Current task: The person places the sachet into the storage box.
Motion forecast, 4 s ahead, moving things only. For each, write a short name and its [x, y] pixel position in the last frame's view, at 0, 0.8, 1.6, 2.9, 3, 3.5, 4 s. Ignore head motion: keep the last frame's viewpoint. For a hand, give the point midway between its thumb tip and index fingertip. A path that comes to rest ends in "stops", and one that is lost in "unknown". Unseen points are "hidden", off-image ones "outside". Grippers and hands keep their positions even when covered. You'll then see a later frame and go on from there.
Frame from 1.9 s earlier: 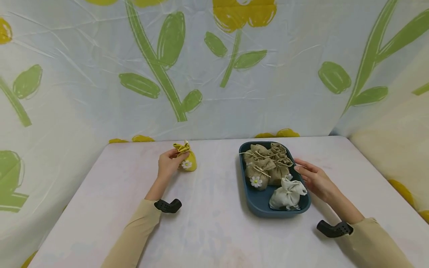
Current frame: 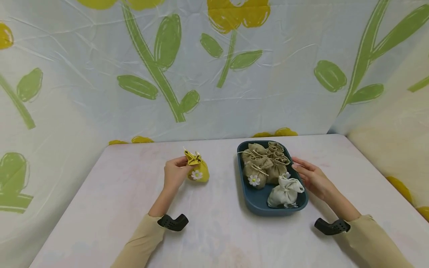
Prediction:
yellow drawstring sachet with a white daisy: [198, 169] [222, 170] [258, 176] [261, 190] stops
left hand: [202, 161] [225, 161] [262, 166] [263, 182] [263, 182] [261, 175] [259, 177]

